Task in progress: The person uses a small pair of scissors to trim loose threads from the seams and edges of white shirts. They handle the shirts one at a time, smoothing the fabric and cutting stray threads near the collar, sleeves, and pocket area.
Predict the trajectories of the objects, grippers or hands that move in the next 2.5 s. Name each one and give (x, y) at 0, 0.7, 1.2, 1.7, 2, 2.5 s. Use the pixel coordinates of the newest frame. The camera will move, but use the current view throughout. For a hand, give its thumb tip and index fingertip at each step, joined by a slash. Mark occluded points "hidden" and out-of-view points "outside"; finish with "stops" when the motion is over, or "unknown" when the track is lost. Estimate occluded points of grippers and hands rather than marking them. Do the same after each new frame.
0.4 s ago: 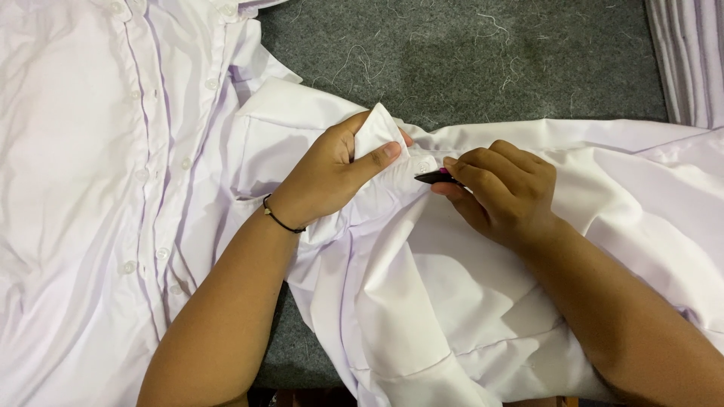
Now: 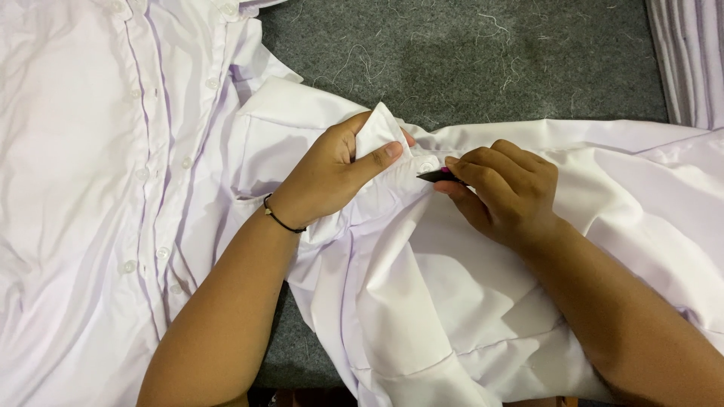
small black and pink thread scissors: (442, 175) (447, 174) (469, 149) (451, 181) (450, 181) (461, 173)
left hand: (403, 142)/(406, 137) (399, 147)/(402, 140) (382, 142)/(391, 128) (394, 145)/(411, 125) (411, 194)/(424, 140) (419, 179)/(415, 155)
right hand: (442, 174)/(448, 161) (439, 175)/(451, 160) (489, 149)/(466, 141) (427, 189)/(421, 156) (419, 188)/(416, 168) (473, 166)/(433, 162)

